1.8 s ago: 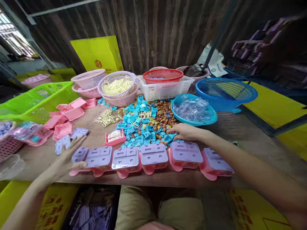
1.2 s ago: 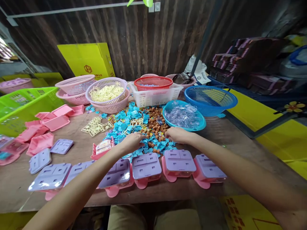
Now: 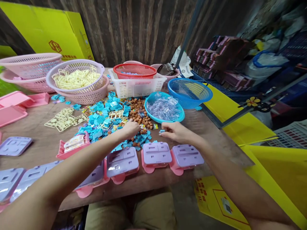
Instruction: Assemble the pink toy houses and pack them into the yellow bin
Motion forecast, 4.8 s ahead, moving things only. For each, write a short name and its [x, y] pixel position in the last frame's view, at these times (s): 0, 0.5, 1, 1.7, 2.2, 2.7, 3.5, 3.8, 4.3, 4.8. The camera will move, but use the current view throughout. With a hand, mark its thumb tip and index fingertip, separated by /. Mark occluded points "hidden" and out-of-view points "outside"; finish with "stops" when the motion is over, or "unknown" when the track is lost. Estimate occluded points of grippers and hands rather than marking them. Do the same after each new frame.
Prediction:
small blue plastic knob: [162, 132] [185, 170] [178, 164] hidden hidden hidden [182, 170] stops
small blue plastic knob: hidden hidden hidden hidden hidden hidden [158, 172] [155, 167] stops
left hand: [136, 130]/[135, 133] [176, 158]/[177, 159] [179, 159]/[177, 164] [181, 156]/[178, 158] [181, 156]/[178, 157] [184, 153]/[181, 156] [150, 161]/[157, 146] [150, 167]/[158, 147] [148, 164]/[158, 147] [147, 166]/[158, 148]
right hand: [162, 133]/[167, 134] [184, 172]/[181, 175] [181, 167]/[176, 162] [180, 168]/[176, 165] [180, 168]/[176, 166] [183, 170]/[183, 168] [159, 171]/[157, 174] [154, 168]/[152, 172] [152, 170]/[150, 168] [152, 169]/[149, 169]

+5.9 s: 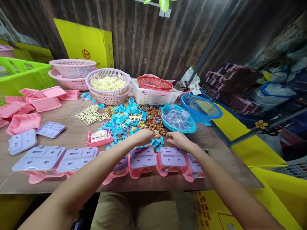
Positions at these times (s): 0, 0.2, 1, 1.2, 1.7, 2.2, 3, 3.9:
small blue plastic knob: hidden hidden hidden [168, 133] [171, 142] [176, 146] [143, 174] [142, 170]
left hand: [150, 141]/[153, 140] [151, 139]/[154, 140] [148, 140]/[152, 139] [149, 136]/[151, 136] [145, 142]/[146, 144] unknown
right hand: [169, 141]/[167, 139] [163, 146]/[160, 140] [168, 136]/[164, 136] [168, 135]/[167, 136] [170, 144]/[167, 141] [175, 147]/[171, 145] [141, 175]/[141, 179] [139, 172]/[137, 173]

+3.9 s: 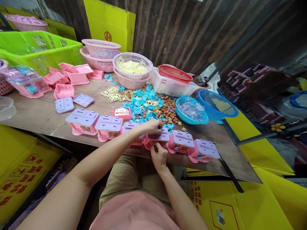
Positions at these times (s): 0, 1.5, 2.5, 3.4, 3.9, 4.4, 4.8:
small blue plastic knob: hidden hidden hidden hidden [115, 134] [110, 140] [109, 134]
left hand: [160, 132]/[158, 132] [149, 141]/[148, 140] [130, 133]/[130, 128] [132, 132]/[130, 127] [108, 120]/[127, 119] [102, 132]/[111, 127] [105, 127]/[111, 117]
right hand: [153, 145]/[150, 146] [149, 138]/[149, 143] [128, 142]/[128, 147] [128, 137]/[126, 143] [118, 141]/[118, 134] [111, 141]/[109, 142] [108, 135]/[107, 137]

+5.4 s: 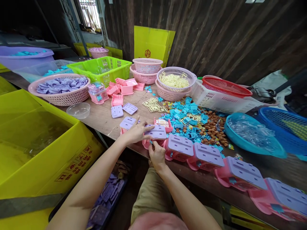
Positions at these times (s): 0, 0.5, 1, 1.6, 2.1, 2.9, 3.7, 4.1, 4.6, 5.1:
pink toy house with purple lid: [128, 124] [128, 124] [128, 124] [127, 125] [130, 131] [135, 129] stops
small blue plastic knob: hidden hidden hidden hidden hidden hidden hidden [208, 139] [148, 136] [130, 141]
left hand: [153, 137]/[155, 126] [153, 138]/[155, 126] [153, 137]/[155, 127] [143, 132]/[150, 122] [132, 127]/[136, 116] [140, 127]/[142, 112] [165, 144]/[172, 135] [185, 151]/[189, 139] [146, 136]/[147, 145] [130, 130]/[130, 121]
right hand: [152, 143]/[148, 145] [150, 143]/[148, 143] [149, 142]/[148, 143] [175, 142]/[174, 143] [229, 155]/[217, 149] [226, 151]/[221, 147] [221, 149]/[222, 148] [210, 140]/[203, 141] [147, 138]/[148, 140] [131, 142]/[132, 147]

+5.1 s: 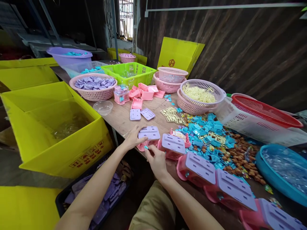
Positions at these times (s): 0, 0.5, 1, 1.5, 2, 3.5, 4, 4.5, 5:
pink toy house with purple lid: [149, 136] [148, 137] [148, 137] [148, 136] [147, 137] [154, 135] [152, 128] hidden hidden
small blue plastic knob: [146, 148] [145, 146] [145, 145] [143, 145] hidden [147, 141] hidden hidden hidden
left hand: [146, 136]/[147, 127] [146, 137]/[145, 128] [145, 137]/[145, 128] [145, 137]/[145, 128] [146, 137]/[144, 129] [153, 131]/[154, 125] [168, 143]/[169, 134] outside outside
right hand: [146, 148]/[146, 154] [145, 147]/[142, 151] [145, 146]/[142, 150] [143, 146]/[140, 149] [142, 144]/[140, 147] [233, 160]/[218, 148] [238, 157]/[233, 151] outside outside

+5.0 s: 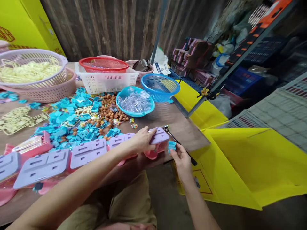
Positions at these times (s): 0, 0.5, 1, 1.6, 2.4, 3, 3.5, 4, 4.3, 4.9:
pink toy house with purple lid: [157, 141] [165, 139] [168, 137] [167, 135] [170, 135] [167, 135] [166, 137] [164, 139] [160, 137] [157, 136]
blue plastic toy door piece: [172, 147] [168, 146] [162, 143] [161, 140] [161, 140] [161, 142] [162, 145] [161, 149] hidden hidden
left hand: [156, 147]/[158, 131] [160, 139]/[157, 131] [156, 135]/[155, 131] [155, 133]/[154, 131] [164, 142]/[154, 128] [165, 144]/[155, 130] [166, 150]/[157, 132] [164, 153]/[158, 133] [159, 158]/[157, 130] [114, 129]/[110, 131]
right hand: [171, 148]/[171, 143] [168, 149]/[170, 143] [161, 147]/[162, 142] [160, 145]/[161, 140] [164, 147]/[165, 142] [166, 139]/[174, 131] [166, 143]/[175, 134] [165, 146]/[174, 136] [167, 145]/[176, 136] [126, 127]/[121, 125]

